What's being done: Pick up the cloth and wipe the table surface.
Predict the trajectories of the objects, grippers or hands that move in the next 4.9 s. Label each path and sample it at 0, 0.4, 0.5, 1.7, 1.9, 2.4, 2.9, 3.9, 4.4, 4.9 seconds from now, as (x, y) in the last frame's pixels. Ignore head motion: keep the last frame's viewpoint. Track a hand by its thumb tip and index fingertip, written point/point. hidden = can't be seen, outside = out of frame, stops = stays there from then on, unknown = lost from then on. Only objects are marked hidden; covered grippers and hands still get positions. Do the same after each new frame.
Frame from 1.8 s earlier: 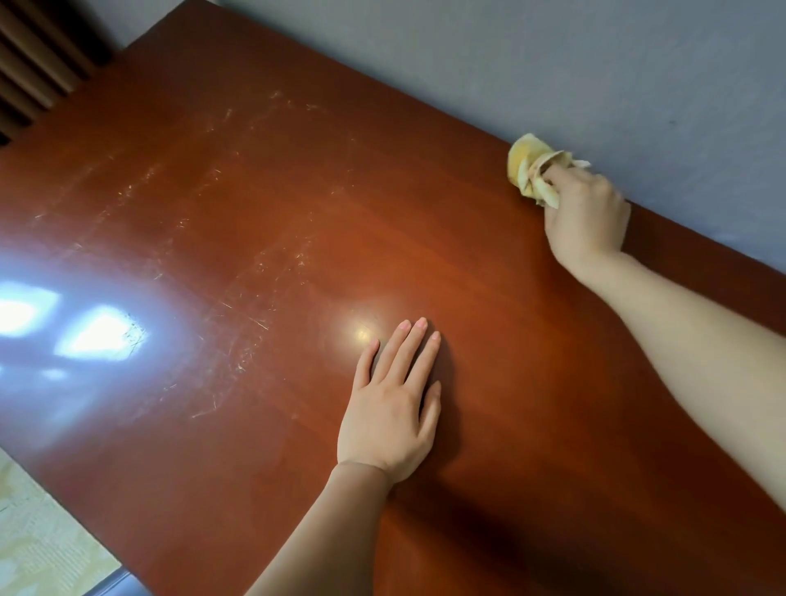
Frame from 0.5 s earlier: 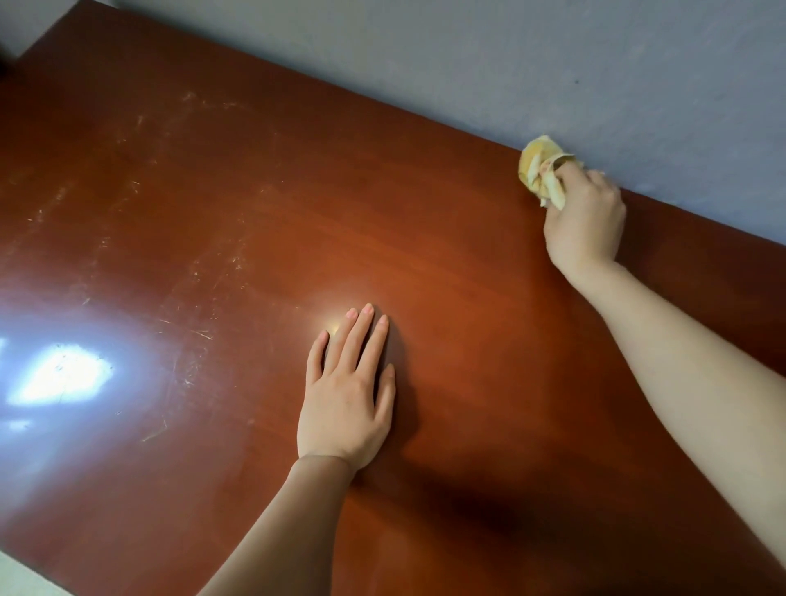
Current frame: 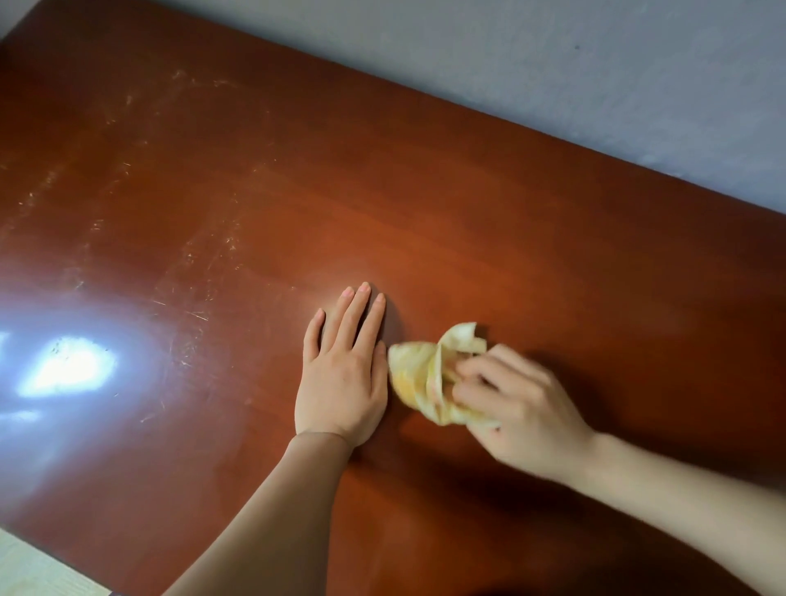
yellow cloth: (434, 377) (442, 309) (444, 263) (296, 445) (206, 584) (198, 461) (223, 384) (147, 495) (239, 446) outside
left hand: (377, 337)/(377, 292) (376, 339)/(377, 294) (377, 339)/(378, 293) (201, 464)/(228, 428) (112, 498)/(79, 459) (89, 512)/(9, 506) (95, 506)/(22, 495) (90, 432)/(88, 383) (81, 327)/(107, 290) (147, 446)/(149, 403)
right hand: (472, 393)/(461, 399) (472, 322)/(468, 322) (477, 270)/(468, 264) (319, 494)/(312, 484) outside (248, 468)/(237, 470) (251, 414)/(238, 391) (126, 526)/(110, 476) (226, 472)/(221, 408) outside

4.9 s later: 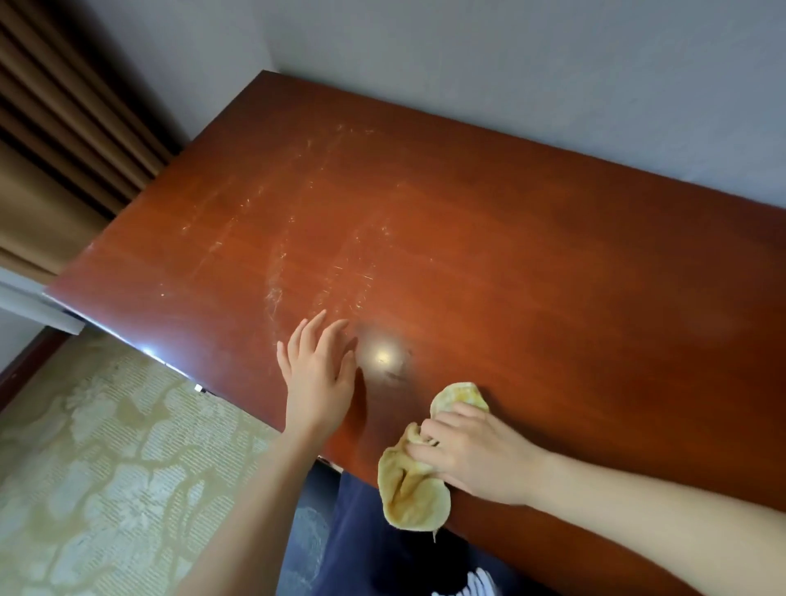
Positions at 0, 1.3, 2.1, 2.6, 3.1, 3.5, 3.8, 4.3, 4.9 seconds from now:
yellow cloth: (421, 465) (399, 348) (443, 247) (364, 338) (201, 356) (317, 411) (358, 416) (248, 362) (365, 417)
left hand: (345, 352)/(346, 324) (338, 241)/(344, 212) (331, 248)/(335, 216) (265, 271)/(290, 238) (199, 318)/(234, 267) (210, 335)/(255, 279) (211, 337)/(251, 268) (215, 336)/(248, 262) (212, 337)/(247, 258)
right hand: (439, 469)/(427, 463) (376, 355)/(367, 330) (442, 248)/(440, 224) (354, 334)/(370, 313) (189, 373)/(202, 349) (318, 425)/(338, 396) (349, 417)/(389, 407) (224, 344)/(239, 313) (363, 412)/(387, 394)

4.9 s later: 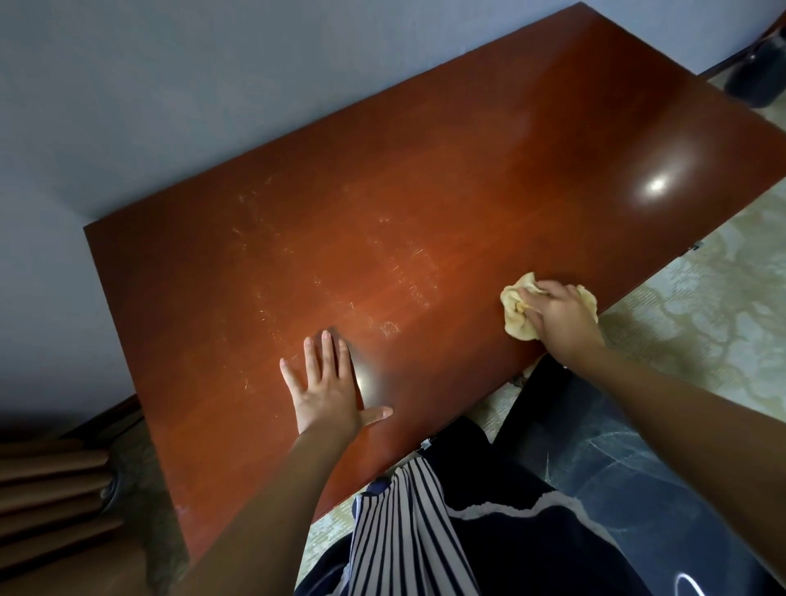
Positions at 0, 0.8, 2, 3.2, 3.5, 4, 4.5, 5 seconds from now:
yellow cloth: (531, 307) (437, 356) (392, 340) (364, 310) (412, 306) (413, 260) (388, 332) (421, 229)
left hand: (394, 402)/(336, 334) (388, 402)/(335, 332) (382, 393)/(336, 332) (370, 368)/(304, 309) (372, 366)/(305, 307) (372, 367)/(305, 308) (369, 368)/(305, 307) (353, 349)/(296, 295)
right hand: (530, 304)/(521, 285) (412, 389)/(384, 381) (387, 379)/(363, 362) (355, 345)/(336, 331) (424, 333)/(402, 321) (404, 274)/(396, 251) (387, 350)/(373, 346) (429, 241)/(412, 221)

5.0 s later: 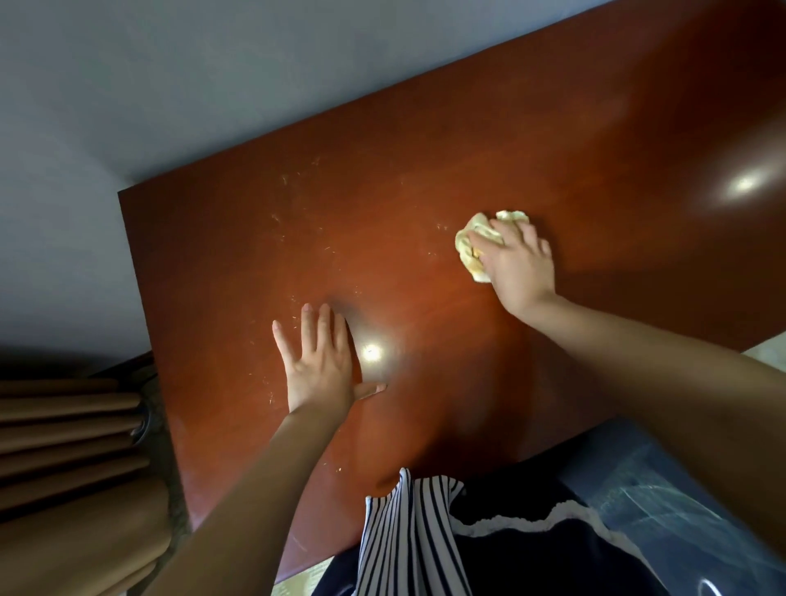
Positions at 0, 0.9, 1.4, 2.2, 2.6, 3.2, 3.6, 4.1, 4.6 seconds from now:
yellow cloth: (483, 243) (408, 328) (449, 183) (389, 281) (425, 195) (322, 168) (358, 211) (464, 129) (450, 157)
left hand: (387, 376)/(332, 305) (377, 344)/(322, 282) (390, 325)/(316, 258) (388, 324)/(318, 258) (395, 325)/(353, 235) stops
right hand: (490, 259)/(474, 232) (425, 346)/(401, 340) (454, 195)/(436, 174) (402, 298)/(380, 292) (441, 207)/(411, 197) (322, 175)/(300, 169) (370, 227)/(356, 222) (473, 133)/(461, 116) (456, 170)/(439, 154)

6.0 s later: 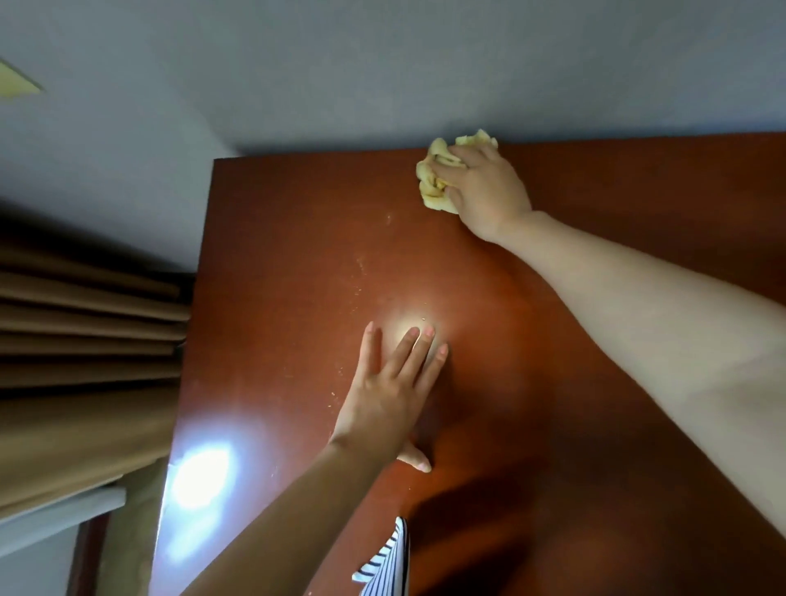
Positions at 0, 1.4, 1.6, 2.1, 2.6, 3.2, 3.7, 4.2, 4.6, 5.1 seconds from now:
yellow cloth: (446, 171) (370, 520) (360, 570) (437, 499) (458, 322) (454, 176) (418, 296) (409, 467) outside outside
left hand: (436, 455)/(445, 332) outside/(232, 510) outside/(235, 515) (337, 595)/(278, 483) (405, 495)/(364, 382) (416, 430)/(366, 318) (419, 442)/(366, 334) (364, 568)/(308, 461) outside/(232, 556) outside/(147, 570)
right hand: (452, 182)/(431, 156) (385, 547)/(353, 524) outside/(344, 579) (440, 519)/(419, 481) (473, 343)/(449, 308) (465, 185)/(452, 168) (431, 325)/(412, 308) (422, 497)/(399, 470) outside outside

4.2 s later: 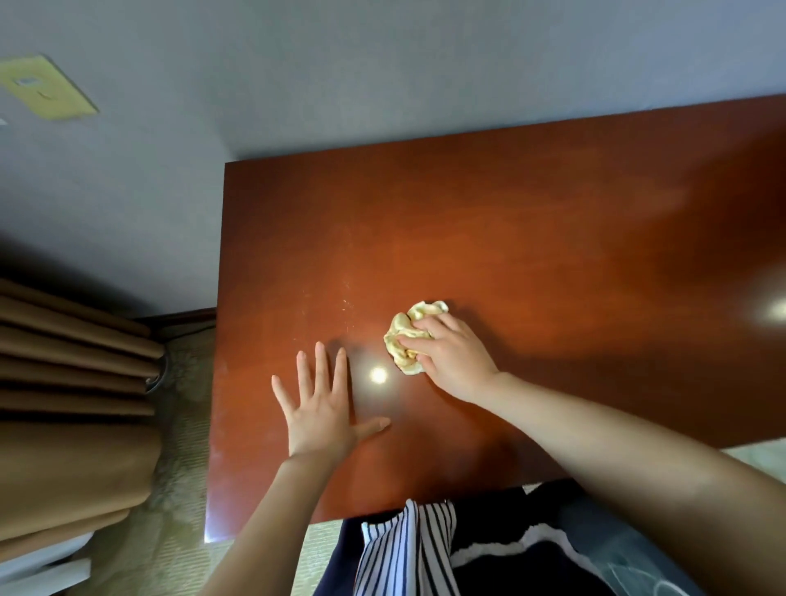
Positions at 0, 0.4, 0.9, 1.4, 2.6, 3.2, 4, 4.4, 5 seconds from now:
yellow cloth: (411, 335) (408, 439) (320, 471) (340, 459) (215, 482) (400, 425) (269, 438) (387, 404) (292, 352)
left hand: (390, 411)/(336, 342) (350, 496)/(282, 427) (279, 509)/(199, 473) (280, 518)/(211, 469) (279, 518)/(230, 502) (296, 464)/(202, 426) (302, 465)/(204, 420) (302, 476)/(202, 419) (304, 473)/(204, 420)
right hand: (424, 355)/(404, 341) (410, 476)/(397, 449) (310, 488)/(298, 468) (345, 480)/(332, 462) (218, 493)/(204, 480) (412, 443)/(391, 421) (288, 458)/(263, 449) (406, 429)/(381, 414) (302, 356)/(289, 340)

